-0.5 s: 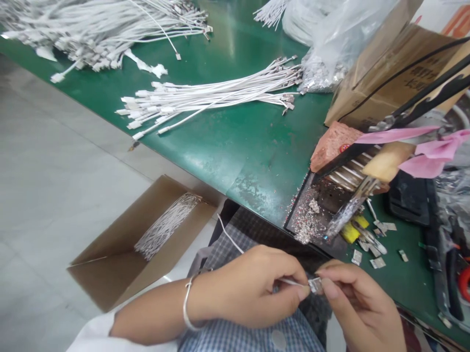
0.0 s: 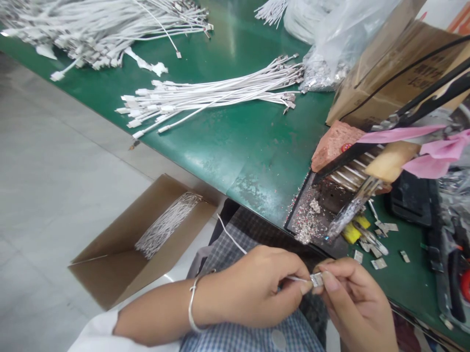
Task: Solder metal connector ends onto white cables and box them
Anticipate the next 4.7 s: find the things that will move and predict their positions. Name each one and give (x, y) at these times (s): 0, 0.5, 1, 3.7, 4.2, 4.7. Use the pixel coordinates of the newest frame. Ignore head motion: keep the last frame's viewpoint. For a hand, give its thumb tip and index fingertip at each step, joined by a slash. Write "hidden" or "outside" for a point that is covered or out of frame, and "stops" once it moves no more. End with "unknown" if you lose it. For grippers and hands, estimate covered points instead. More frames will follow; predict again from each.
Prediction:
left hand: (305, 285)/(310, 296) (307, 283)/(311, 295) (300, 278)/(303, 290) (135, 187)/(141, 187) (182, 127)/(178, 119) (156, 74)/(152, 76)

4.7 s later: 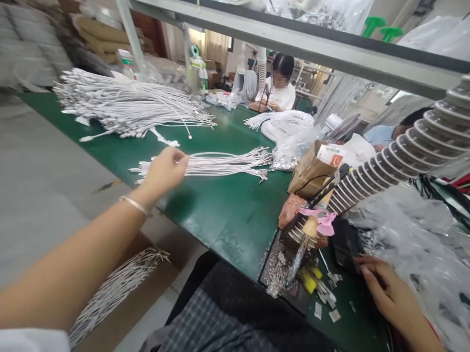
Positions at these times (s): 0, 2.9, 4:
white cable with metal connector: (209, 154) (227, 321) (208, 327)
left hand: (185, 161)/(183, 163) outside outside
right hand: (362, 266)/(356, 269) outside outside

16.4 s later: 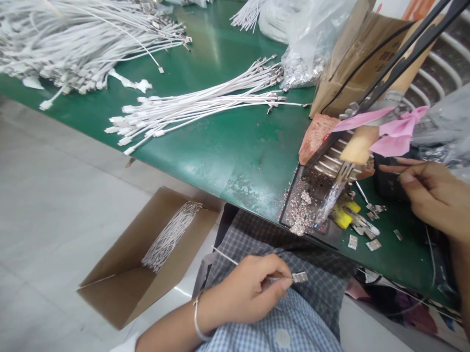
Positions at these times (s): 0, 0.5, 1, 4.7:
thin solder wire: (395, 176) hidden hidden (323, 281)
left hand: (287, 283)/(289, 288) (287, 281)/(287, 286) (287, 282)/(287, 287) (298, 282)/(304, 285)

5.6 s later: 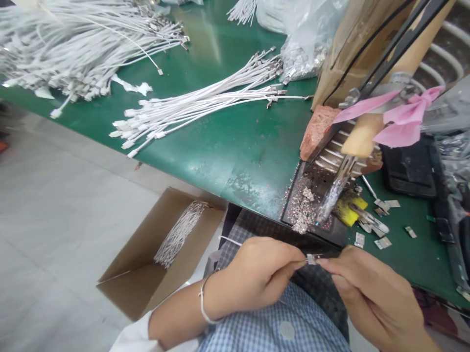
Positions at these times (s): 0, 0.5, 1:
white cable with metal connector: (240, 244) (241, 233) (240, 231)
thin solder wire: (320, 261) (321, 245) (322, 238)
left hand: (297, 262)/(308, 268) (300, 242)/(306, 247) (305, 234)/(308, 242)
right hand: (340, 275)/(322, 267) (325, 253)/(322, 259) (324, 245)/(324, 251)

